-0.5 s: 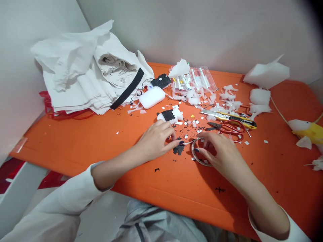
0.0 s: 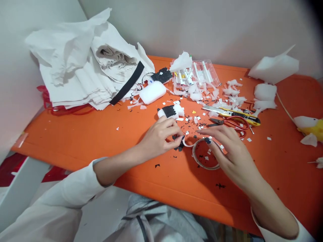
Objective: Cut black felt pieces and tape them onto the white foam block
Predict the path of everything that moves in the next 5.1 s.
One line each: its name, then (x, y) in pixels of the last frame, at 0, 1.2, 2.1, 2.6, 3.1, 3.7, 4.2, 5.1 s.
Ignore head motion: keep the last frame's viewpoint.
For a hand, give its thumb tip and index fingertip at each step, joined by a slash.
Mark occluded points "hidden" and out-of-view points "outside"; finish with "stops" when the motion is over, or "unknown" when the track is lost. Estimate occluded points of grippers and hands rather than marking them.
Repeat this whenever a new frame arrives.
left hand: (180, 135)/(180, 139) (169, 122)/(166, 130) (177, 134)/(182, 135) (172, 129)/(176, 129) (171, 127)/(173, 127) (170, 127)/(173, 126) (181, 145)/(184, 147) (179, 143)/(177, 145)
right hand: (208, 141)/(199, 135) (186, 131)/(190, 138) (190, 134)/(192, 142) (197, 137)/(196, 142) (183, 131)/(188, 138) (183, 132)/(188, 137) (191, 144)/(193, 149) (198, 147)/(199, 150)

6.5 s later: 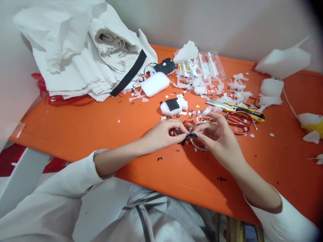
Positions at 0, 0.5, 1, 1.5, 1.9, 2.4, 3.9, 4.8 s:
roll of white tape: (202, 136) (202, 136) (201, 135) (219, 151) stops
left hand: (188, 136)/(187, 139) (187, 138)/(187, 139) (184, 129)/(182, 132) (187, 133)/(184, 136) (189, 136)/(187, 139) (188, 137)/(186, 141) (187, 133)/(185, 142) (185, 136)/(183, 139)
right hand: (195, 134)/(204, 118) (195, 136)/(202, 121) (195, 139)/(203, 125) (206, 141)/(205, 144) (195, 138)/(197, 144) (195, 135)/(198, 144) (195, 135)/(198, 143) (202, 127)/(195, 133)

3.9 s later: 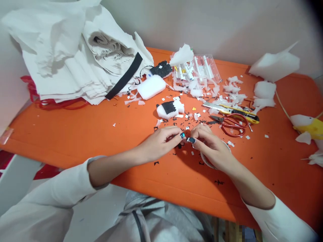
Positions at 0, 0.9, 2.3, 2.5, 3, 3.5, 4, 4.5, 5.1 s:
red-handled scissors: (230, 124) (230, 124) (230, 124) (231, 123) (264, 110) (237, 130) (202, 156) stops
small black felt piece: hidden hidden (185, 137) (185, 135) (183, 134) (185, 131) (185, 134) stops
left hand: (184, 137)/(181, 145) (181, 140)/(180, 143) (184, 137)/(183, 142) (182, 136)/(181, 140) (179, 135)/(179, 137) (189, 133)/(180, 138) (188, 136)/(181, 140) stops
right hand: (191, 139)/(195, 147) (198, 131)/(191, 137) (221, 124)/(219, 121) (236, 128)/(236, 122) (257, 114)/(263, 113) unknown

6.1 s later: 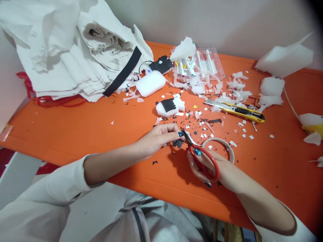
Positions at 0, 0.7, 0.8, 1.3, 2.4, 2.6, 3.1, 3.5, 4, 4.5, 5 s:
red-handled scissors: (200, 157) (205, 155) (207, 156) (240, 124) (234, 124) stops
small black felt piece: (183, 134) (183, 134) (183, 135) (181, 128) (190, 146) (191, 148) (187, 140) (188, 144) (189, 144) (187, 143) (183, 134)
left hand: (185, 136)/(178, 140) (184, 136)/(177, 141) (186, 136)/(179, 142) (182, 131)/(179, 135) (185, 147)/(187, 149) (188, 149)/(186, 152) (186, 140)/(181, 144) (185, 145)/(182, 149) (184, 146)/(181, 150) (183, 144)/(179, 147) (179, 136)/(177, 140)
right hand: (192, 152)/(195, 168) (209, 155)/(186, 159) (209, 167)/(183, 160) (232, 131)/(228, 126) (196, 147)/(195, 151) (196, 148)/(194, 151) (194, 147)/(189, 144) (193, 147)/(190, 147) (194, 147)/(190, 147) (218, 129)/(218, 129) (196, 147)/(187, 132)

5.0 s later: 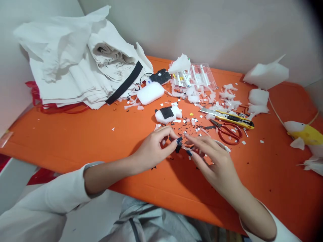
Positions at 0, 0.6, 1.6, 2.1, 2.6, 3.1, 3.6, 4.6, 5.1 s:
white foam block with black felt: (169, 114) (169, 114) (169, 114) (167, 114) (186, 135) (190, 138) (190, 139) (184, 125) (171, 116)
small black felt piece: (180, 139) (180, 139) (187, 153) (197, 144) (202, 135) (199, 136) (198, 136) hidden hidden
left hand: (177, 141)/(175, 145) (182, 139)/(175, 143) (185, 153)/(182, 155) (167, 123)/(162, 106) (181, 143)/(185, 126) (186, 151)/(188, 129) (187, 151)/(189, 131) (180, 137)/(181, 117) (170, 124)/(168, 104)
right hand: (193, 151)/(184, 138) (190, 153)/(180, 140) (190, 147)/(189, 152) (200, 142)/(198, 146) (205, 135)/(203, 138) (202, 136)/(200, 139) (201, 137)/(200, 139) (209, 137)/(209, 121) (192, 156)/(191, 148)

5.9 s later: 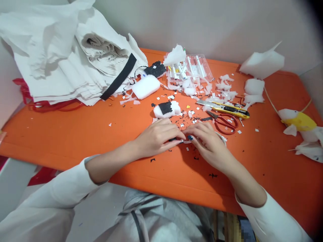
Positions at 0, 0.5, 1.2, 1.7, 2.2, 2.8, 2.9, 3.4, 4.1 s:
left hand: (181, 142)/(183, 140) (162, 115)/(170, 112) (162, 116)/(169, 113) (173, 129)/(175, 134) (178, 143)/(179, 146) (178, 145)/(178, 144) (178, 143)/(179, 141) (176, 137)/(181, 132) (176, 138)/(179, 133)
right hand: (190, 137)/(182, 138) (191, 133)/(194, 139) (181, 131)/(184, 137) (185, 134)/(187, 139) (184, 141)/(185, 145) (185, 140)/(186, 144) (187, 139)/(188, 142) (184, 138)/(185, 143) (183, 136)/(185, 142)

